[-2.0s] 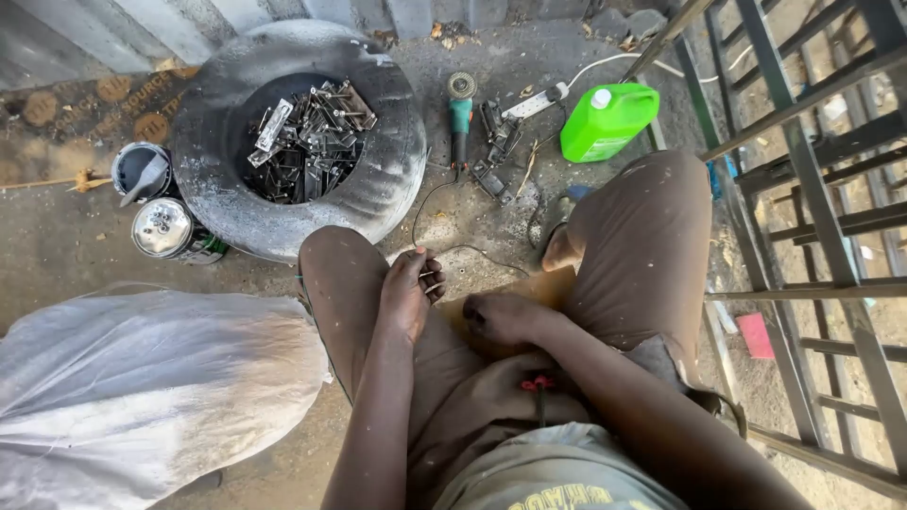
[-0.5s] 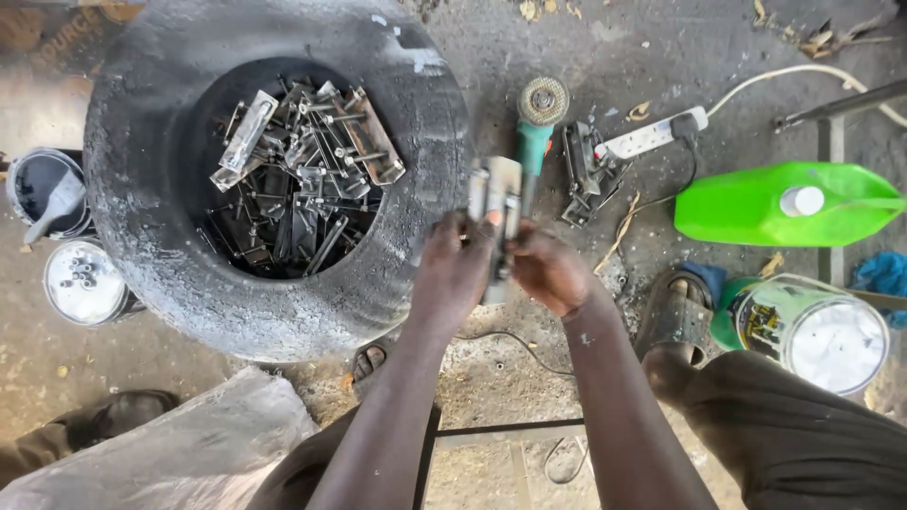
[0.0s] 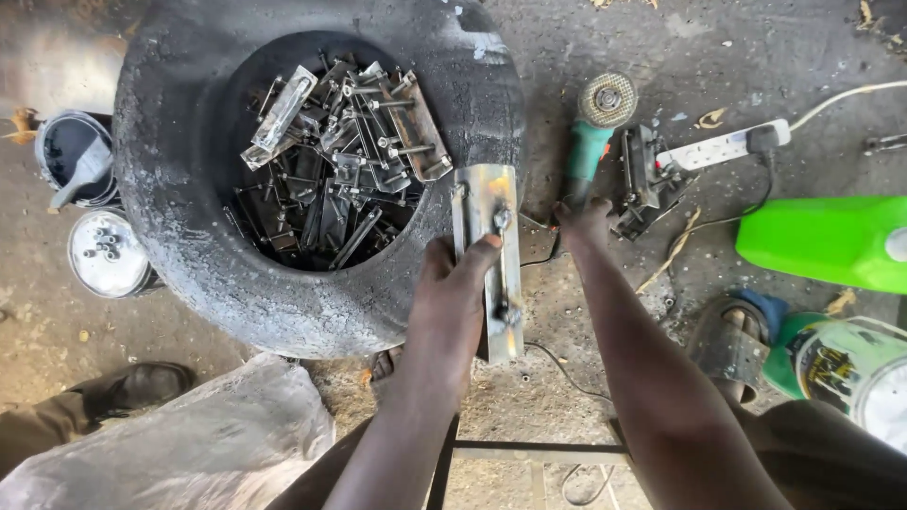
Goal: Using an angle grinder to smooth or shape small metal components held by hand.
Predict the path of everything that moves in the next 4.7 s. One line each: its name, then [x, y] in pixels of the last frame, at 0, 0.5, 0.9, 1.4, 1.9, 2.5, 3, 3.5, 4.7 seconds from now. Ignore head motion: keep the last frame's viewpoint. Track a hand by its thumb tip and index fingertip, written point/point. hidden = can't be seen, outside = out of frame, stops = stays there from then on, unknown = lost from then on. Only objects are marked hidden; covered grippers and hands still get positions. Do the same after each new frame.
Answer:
teal angle grinder: [588, 153] [596, 165] [899, 100] [867, 218] [754, 290] [706, 309] [677, 320] [684, 288] [642, 315]
steel sliding bolt latch: [490, 262] [506, 254] [514, 219] [525, 215] [482, 193] [468, 203] [453, 197] [458, 210] [491, 211]
left hand: [504, 234]/[475, 247] [472, 217]/[466, 227] [458, 178]/[504, 166] [491, 154]/[484, 152] [418, 151]/[478, 149] [414, 162]/[462, 168] [398, 174]/[420, 167] [414, 161]/[446, 172] [463, 157]/[497, 167]
right hand: [559, 202]/[593, 206] [585, 172]/[580, 191] [796, 253]/[831, 161] outside/[810, 225] [841, 267]/[707, 300] [748, 285]/[664, 330] [684, 324]/[657, 309] [724, 279]/[657, 286] [618, 384]/[641, 302]

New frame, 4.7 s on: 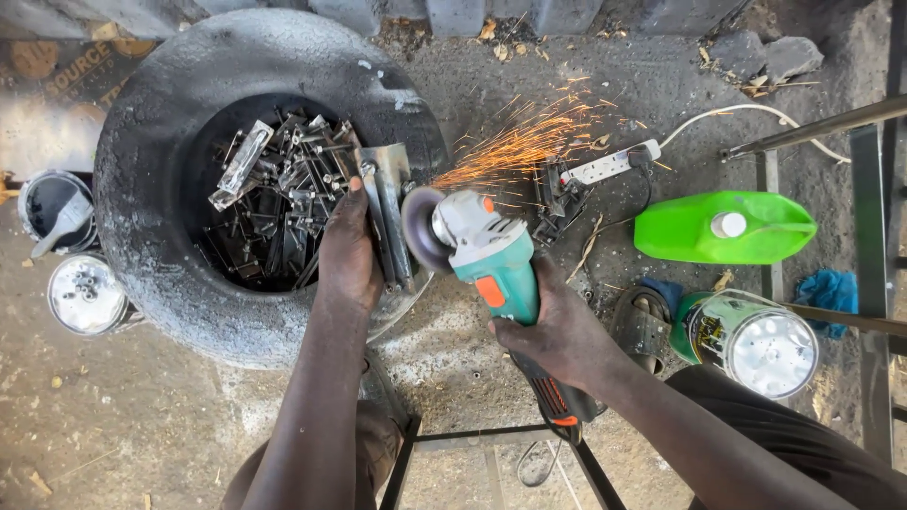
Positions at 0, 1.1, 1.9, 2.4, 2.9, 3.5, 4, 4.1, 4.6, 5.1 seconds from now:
steel sliding bolt latch: [387, 217] [403, 228] [392, 221] [404, 234] [402, 248] [411, 254] [415, 256] [413, 254] [413, 257] [406, 257]
left hand: [360, 181]/[389, 186] [378, 185]/[404, 195] [363, 191]/[388, 190] [374, 200]/[395, 215] [370, 225]/[392, 238] [386, 223]/[402, 249] stops
right hand: [488, 331]/[508, 275] [487, 319]/[509, 263] [493, 334]/[510, 275] [504, 329]/[513, 280] [501, 328]/[513, 272] [516, 327]/[520, 275] [519, 316]/[532, 270] [518, 324]/[527, 274] [519, 318]/[527, 265] [518, 322]/[522, 266]

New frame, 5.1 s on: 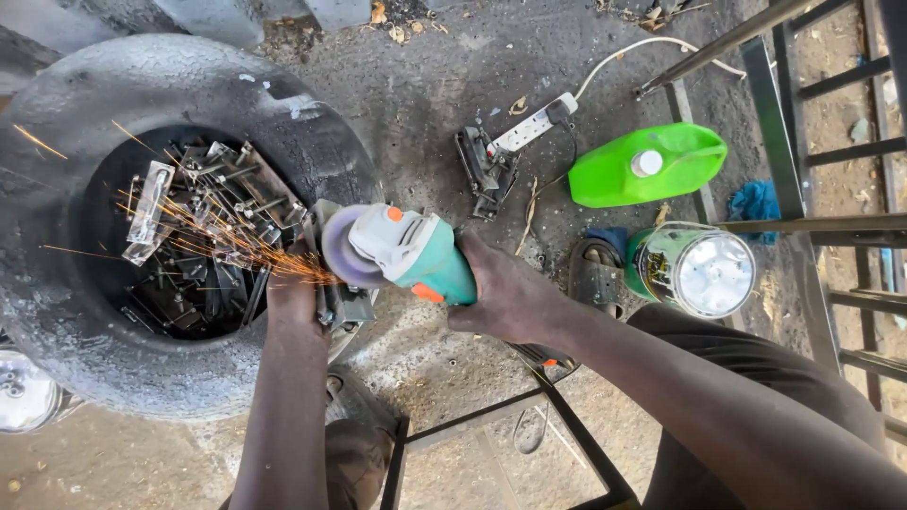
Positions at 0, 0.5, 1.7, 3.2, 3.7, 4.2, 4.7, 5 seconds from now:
teal angle grinder: [439, 269] [442, 264] [470, 219] [467, 230] [464, 227] [461, 235] [452, 279] [457, 297]
steel sliding bolt latch: [335, 272] [339, 267] [365, 272] [367, 294] [358, 283] [346, 267] [321, 258] [307, 254]
left hand: [309, 240]/[328, 261] [297, 245]/[317, 261] [344, 233]/[367, 255] [350, 247]/[368, 252] [339, 237]/[352, 242] [327, 234]/[343, 245] [290, 223]/[315, 237] [267, 233]/[289, 245]
right hand: [450, 315]/[444, 257] [456, 308]/[455, 253] [477, 264]/[493, 209] [476, 273]/[487, 212] [482, 270]/[490, 219] [477, 280]/[477, 225] [471, 316]/[460, 260] [475, 336]/[457, 281]

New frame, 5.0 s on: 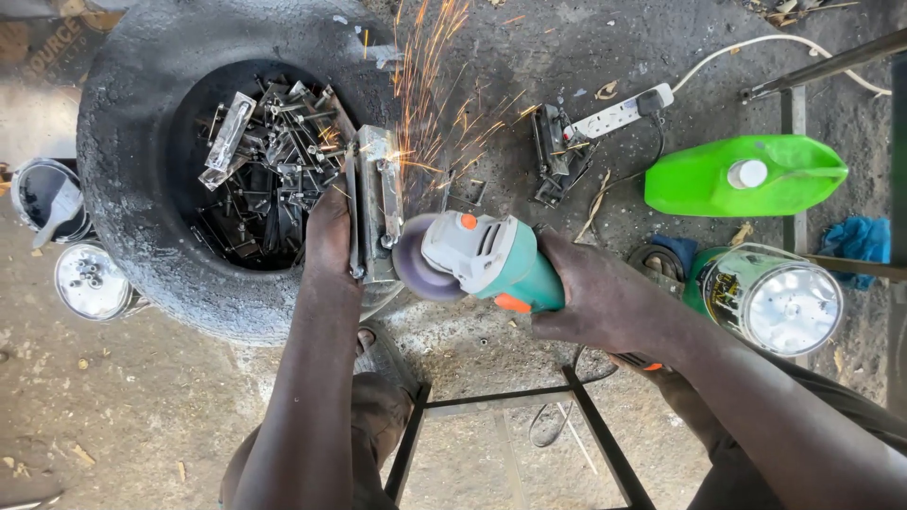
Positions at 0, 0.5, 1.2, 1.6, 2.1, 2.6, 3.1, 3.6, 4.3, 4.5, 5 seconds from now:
teal angle grinder: [522, 276] [511, 308] [528, 281] [542, 234] [518, 245] [526, 239] [524, 242] [510, 269] [565, 186] [571, 175] [542, 201]
steel sliding bolt latch: [376, 205] [383, 197] [340, 182] [357, 176] [368, 188] [367, 185] [365, 185] [363, 178] [399, 184] [425, 205] [440, 222]
left hand: [342, 178]/[360, 194] [345, 168]/[371, 192] [288, 162]/[332, 165] [330, 156]/[339, 164] [346, 166]/[357, 186] [348, 161]/[367, 185] [340, 160]/[359, 186] [329, 156]/[354, 175] [368, 157]/[386, 164] [436, 192]/[438, 197] [428, 189]/[444, 209]
right hand: [534, 320]/[524, 261] [528, 350]/[501, 292] [536, 324]/[518, 269] [552, 274]/[576, 220] [531, 283]/[543, 224] [536, 276]/[551, 218] [536, 283]/[551, 229] [523, 312]/[518, 252] [571, 243]/[593, 188] [574, 226]/[599, 174] [553, 253]/[572, 205]

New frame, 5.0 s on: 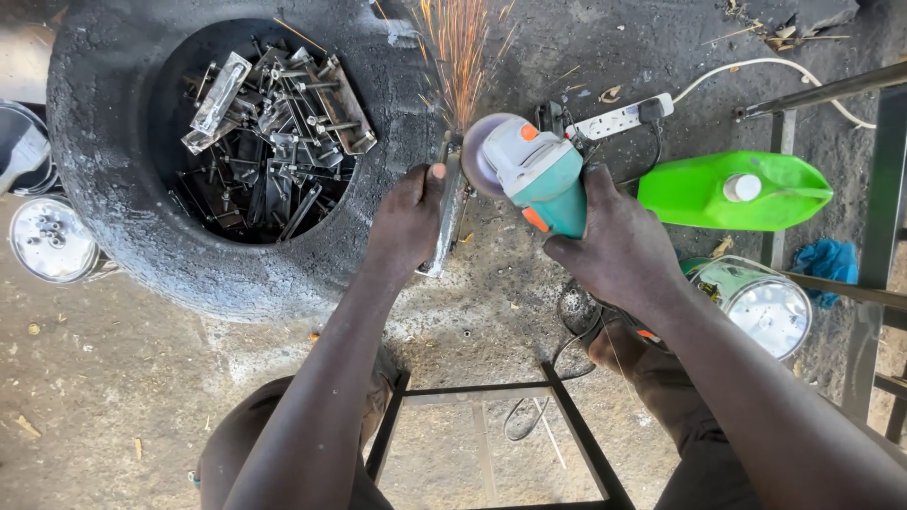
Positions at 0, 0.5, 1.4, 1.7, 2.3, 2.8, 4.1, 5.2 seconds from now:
teal angle grinder: [553, 193] [576, 169] [559, 186] [551, 202] [569, 198] [576, 179] [574, 182] [586, 165]
steel sliding bolt latch: [445, 205] [452, 206] [448, 195] [444, 196] [458, 195] [460, 204] [458, 185] [391, 133]
left hand: [438, 170]/[449, 193] [479, 200]/[457, 197] [426, 165]/[435, 204] [424, 153]/[439, 209] [433, 158]/[437, 220] [445, 159]/[443, 222] [434, 165]/[434, 216] [410, 155]/[392, 131]
right hand: [559, 246]/[582, 200] [572, 223]/[605, 174] [558, 237]/[581, 189] [555, 256]/[567, 199] [575, 248]/[592, 197] [587, 232]/[605, 181] [577, 232]/[600, 188] [576, 216]/[610, 169]

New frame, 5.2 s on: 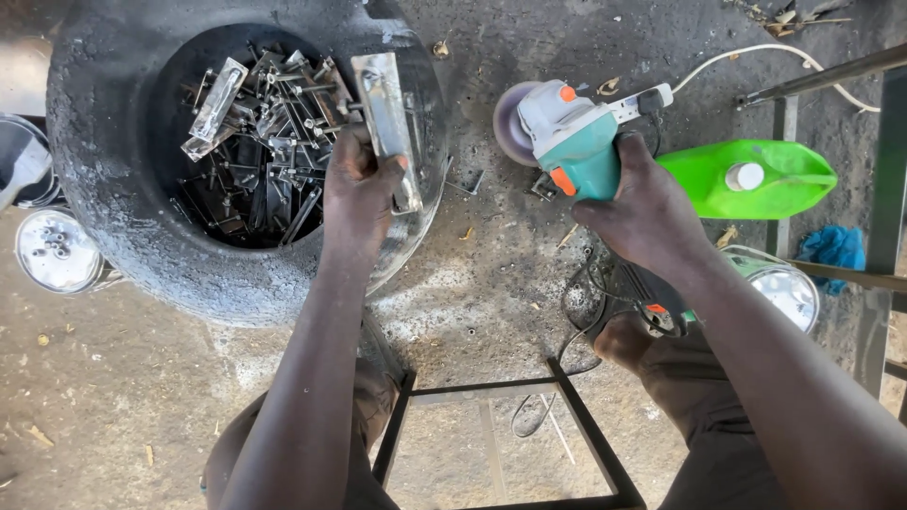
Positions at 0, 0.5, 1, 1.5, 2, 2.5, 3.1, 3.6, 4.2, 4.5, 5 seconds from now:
teal angle grinder: [584, 159] [580, 162] [579, 168] [571, 170] [568, 176] [570, 163] [535, 193] [536, 204] [532, 197] [532, 203] [537, 204]
steel sliding bolt latch: [387, 133] [398, 195] [377, 189] [378, 198] [383, 205] [431, 179] [436, 179] [449, 170] [428, 171] stops
left hand: [407, 154]/[388, 131] [402, 180]/[376, 156] [365, 194]/[350, 182] [379, 205]/[362, 195] [391, 213]/[369, 207] [438, 185]/[429, 186] [392, 150]/[409, 174] [399, 151]/[452, 170] [369, 144]/[409, 161] [362, 152]/[406, 165] [357, 152]/[423, 176]
right hand: [575, 210]/[609, 162] [575, 215]/[608, 164] [566, 220]/[606, 169] [572, 225]/[594, 170] [559, 226]/[592, 174] [566, 218]/[595, 164] [546, 246]/[559, 192] [542, 254]/[554, 203] [542, 249]/[554, 193] [542, 253]/[553, 198] [553, 253]/[556, 198]

